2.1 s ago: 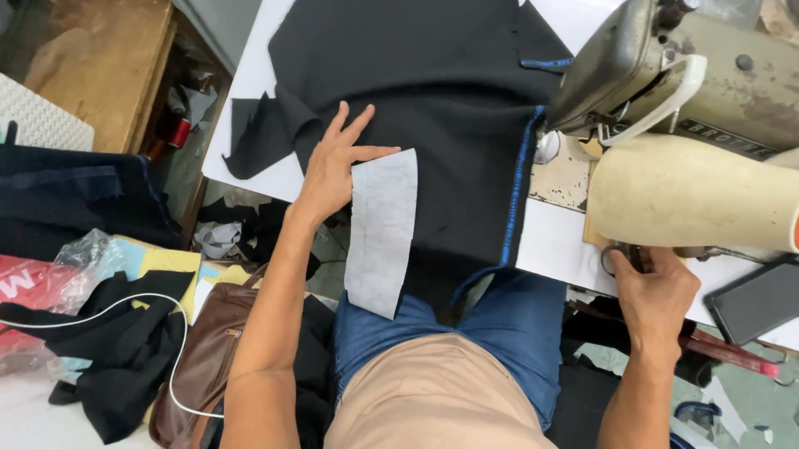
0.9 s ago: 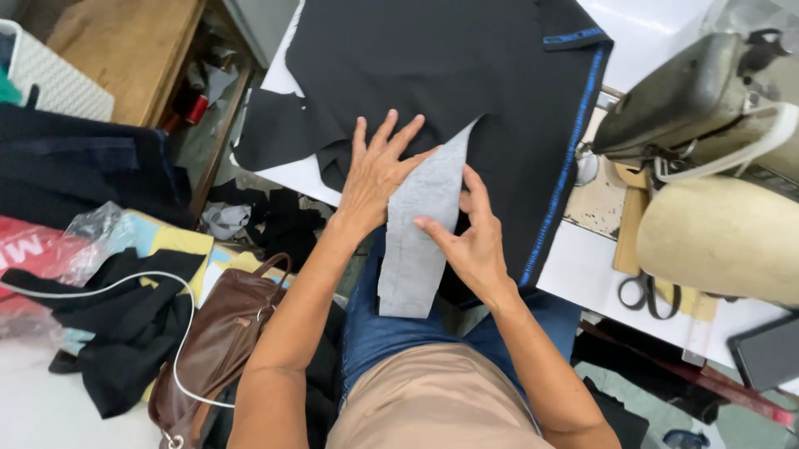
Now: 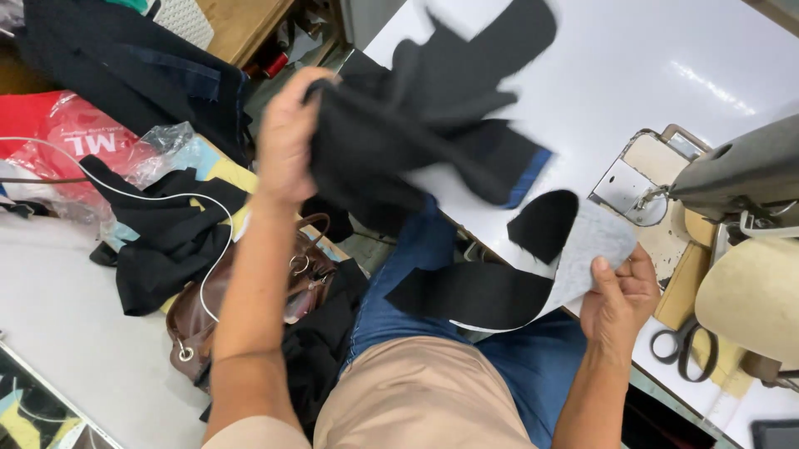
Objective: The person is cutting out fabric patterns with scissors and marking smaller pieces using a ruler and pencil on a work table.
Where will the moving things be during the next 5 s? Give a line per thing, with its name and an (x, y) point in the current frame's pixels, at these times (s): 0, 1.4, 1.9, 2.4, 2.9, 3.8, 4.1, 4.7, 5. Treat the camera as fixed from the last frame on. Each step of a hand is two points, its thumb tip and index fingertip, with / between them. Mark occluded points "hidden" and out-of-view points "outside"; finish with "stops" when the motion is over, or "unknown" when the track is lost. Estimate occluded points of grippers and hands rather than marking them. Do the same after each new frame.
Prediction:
large black fabric with blue edge: (418, 118) (242, 305) stops
grey interfaced fabric strip: (581, 256) (560, 143) (509, 129) (512, 151) (480, 166) (476, 179) stops
black-handled scissors: (687, 339) (687, 339) (687, 339) (688, 346) (695, 350) (540, 319) (521, 292) (522, 281) (521, 282)
left hand: (332, 91)/(340, 85) (608, 39)/(616, 3) (504, 166)/(524, 138) (526, 129)/(511, 87) (480, 179)/(513, 177) (460, 192)/(497, 179) (465, 195)/(497, 180) stops
right hand: (597, 260)/(620, 233) (485, 264)/(494, 237) (571, 266)/(575, 254) (688, 345)/(696, 334) (678, 350)/(689, 372) (594, 360)/(545, 359) (521, 333)/(516, 328) (516, 323)/(514, 321) (513, 328)/(516, 322)

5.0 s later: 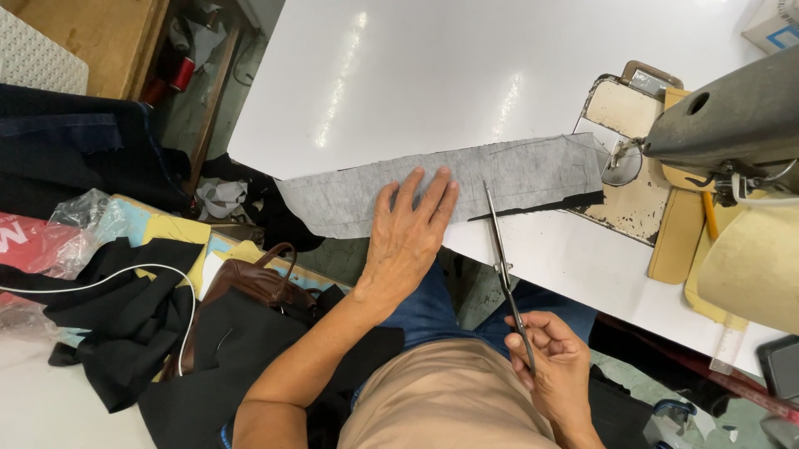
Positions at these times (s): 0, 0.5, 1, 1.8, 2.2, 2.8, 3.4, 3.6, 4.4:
grey interfaced fabric strip: (431, 187) (436, 189) (434, 189) (412, 111) (481, 135) (442, 168) (434, 172) stops
black-handled scissors: (506, 277) (502, 256) (499, 248) (545, 262) (556, 271) (496, 289) (474, 290) (482, 302) (465, 278)
left hand: (428, 205)/(452, 183) (424, 210)/(452, 187) (426, 213)/(453, 188) (427, 161)/(470, 132) (456, 197)/(466, 181) (386, 208)/(402, 138) (378, 222)/(411, 188) (396, 215)/(407, 187) (387, 211)/(395, 175)
right hand: (508, 333)/(510, 321) (507, 305)/(504, 299) (504, 297)/(502, 292) (562, 305)/(544, 303) (573, 314)/(554, 311) (538, 335)/(511, 333) (507, 346)/(497, 338) (531, 351)/(504, 348) (494, 329)/(488, 322)

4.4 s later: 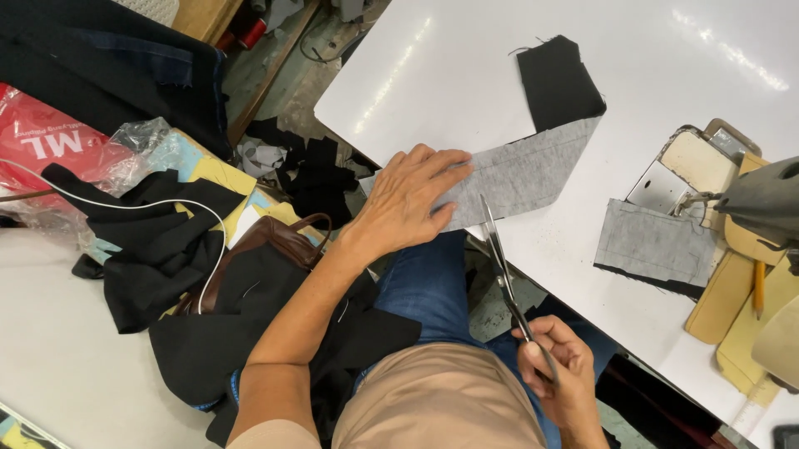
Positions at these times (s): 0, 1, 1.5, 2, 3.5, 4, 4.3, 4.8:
grey interfaced fabric strip: (506, 177) (508, 176) (510, 174) (509, 172) (652, 152) (531, 213) stops
black-handled scissors: (506, 284) (502, 276) (500, 266) (496, 256) (630, 308) (613, 302) (585, 318) (553, 325)
left hand: (450, 202)/(468, 169) (452, 204)/(467, 169) (453, 203)/(472, 145) (451, 202)/(468, 139) (686, 195)/(683, 190) (468, 200)/(499, 178) (461, 207)/(497, 197) (474, 208)/(500, 196)
right hand: (525, 340)/(516, 333) (512, 334)/(511, 326) (511, 320)/(508, 316) (504, 309)/(505, 305) (621, 364)/(613, 353) (609, 356)/(600, 347) (605, 380)/(584, 364) (619, 369)/(562, 371)

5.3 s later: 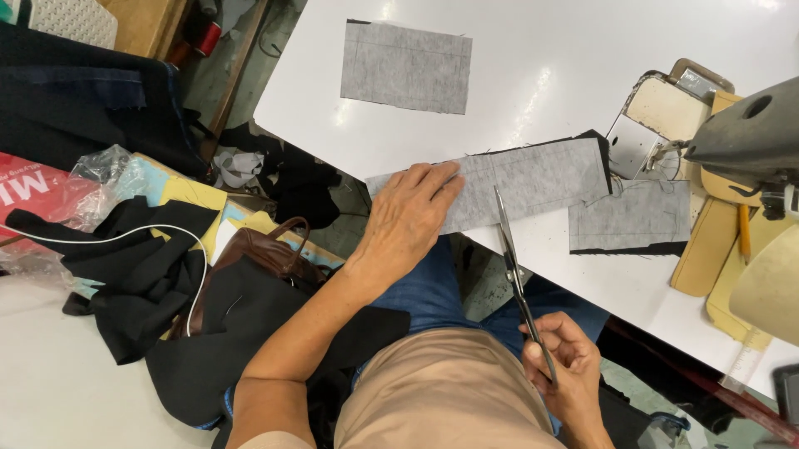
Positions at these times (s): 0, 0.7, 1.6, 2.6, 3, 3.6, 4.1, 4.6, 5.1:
grey interfaced fabric strip: (489, 187) (489, 188) (483, 188) (478, 191) (477, 192) (447, 157) (464, 161) (472, 121) (483, 109)
black-handled scissors: (516, 281) (513, 275) (508, 255) (505, 247) (504, 244) (564, 145) (578, 103) (585, 107) (585, 107)
left hand: (437, 194)/(458, 178) (438, 193)/(458, 177) (431, 195)/(457, 178) (432, 200)/(457, 181) (431, 199)/(456, 182) (447, 144)/(467, 136) (465, 126)/(489, 112) (517, 78)/(524, 49) (620, 298)/(682, 281)
right hand: (529, 341)/(526, 331) (524, 340)/(528, 328) (511, 314)/(515, 305) (515, 301)/(512, 299) (503, 301)/(509, 295) (543, 201)/(567, 188) (574, 168)/(589, 141) (736, 321)/(766, 324) (717, 371)/(748, 364)

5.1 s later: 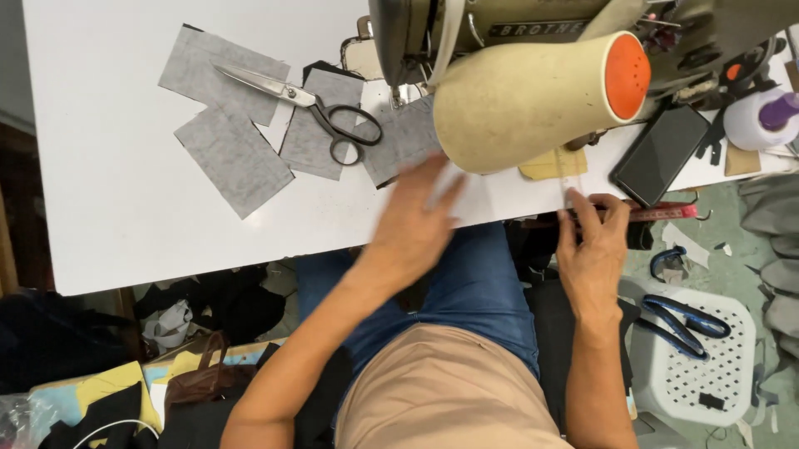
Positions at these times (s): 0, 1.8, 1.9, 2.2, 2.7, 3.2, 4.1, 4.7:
grey interfaced fabric strip: (233, 158) (233, 158) (233, 158) (236, 159) (254, 207) (257, 208) (250, 224) (250, 224)
clear plastic ruler: (571, 185) (503, 301) (502, 265) (392, 230) (275, 212) (272, 216) (256, 209) (87, 231)
left hand: (454, 214)/(465, 173) (460, 292)/(466, 270) (397, 279)/(389, 250) (204, 178)/(186, 150) (239, 247)/(211, 221) (271, 232)/(266, 191) (266, 223)/(260, 214) (71, 178)/(17, 169)
right hand: (565, 213)/(574, 192) (681, 217)/(668, 223) (576, 265)/(567, 269) (475, 282)/(464, 284) (362, 280)/(355, 286) (445, 254)/(436, 248) (513, 131)/(537, 112) (494, 277)/(494, 264)

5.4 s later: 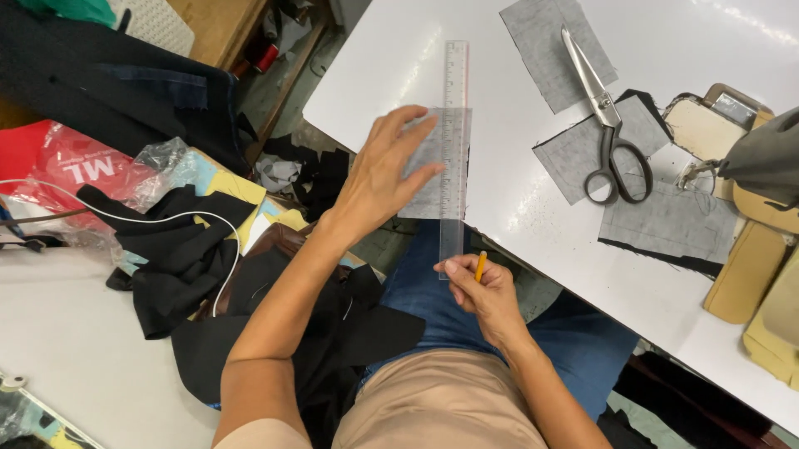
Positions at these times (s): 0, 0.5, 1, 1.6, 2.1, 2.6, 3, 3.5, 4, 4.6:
grey interfaced fabric strip: (434, 162) (461, 162) stops
clear plastic ruler: (453, 160) (472, 151) (471, 150) (476, 148) (476, 151) stops
yellow pencil: (481, 267) (542, 309) (565, 253) (532, 232) (531, 235) (529, 238) (529, 235) (531, 238) stops
left hand: (442, 165)/(434, 123) (475, 213)/(482, 144) (485, 222)/(476, 148) stops
right hand: (445, 262)/(438, 264) (545, 289)/(502, 285) (535, 235)/(537, 232) (508, 214)/(510, 214) (506, 215)/(508, 216) (503, 218)/(504, 216) stops

